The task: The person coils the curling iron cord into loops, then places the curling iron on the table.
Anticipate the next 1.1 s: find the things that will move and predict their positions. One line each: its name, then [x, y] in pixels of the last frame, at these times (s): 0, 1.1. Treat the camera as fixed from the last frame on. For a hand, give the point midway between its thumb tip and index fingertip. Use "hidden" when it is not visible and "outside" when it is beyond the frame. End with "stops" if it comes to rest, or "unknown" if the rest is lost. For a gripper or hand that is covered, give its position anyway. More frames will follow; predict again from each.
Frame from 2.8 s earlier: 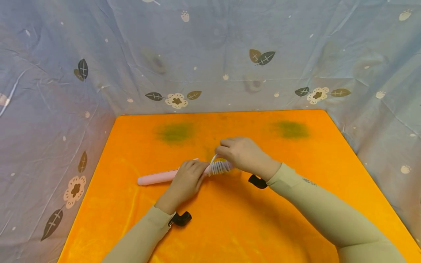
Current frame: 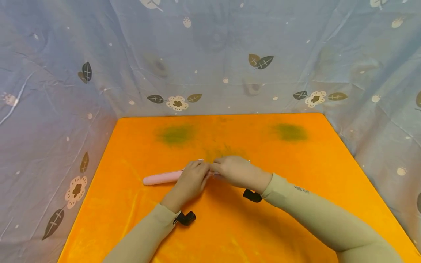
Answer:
right hand: [214, 176] [215, 156]

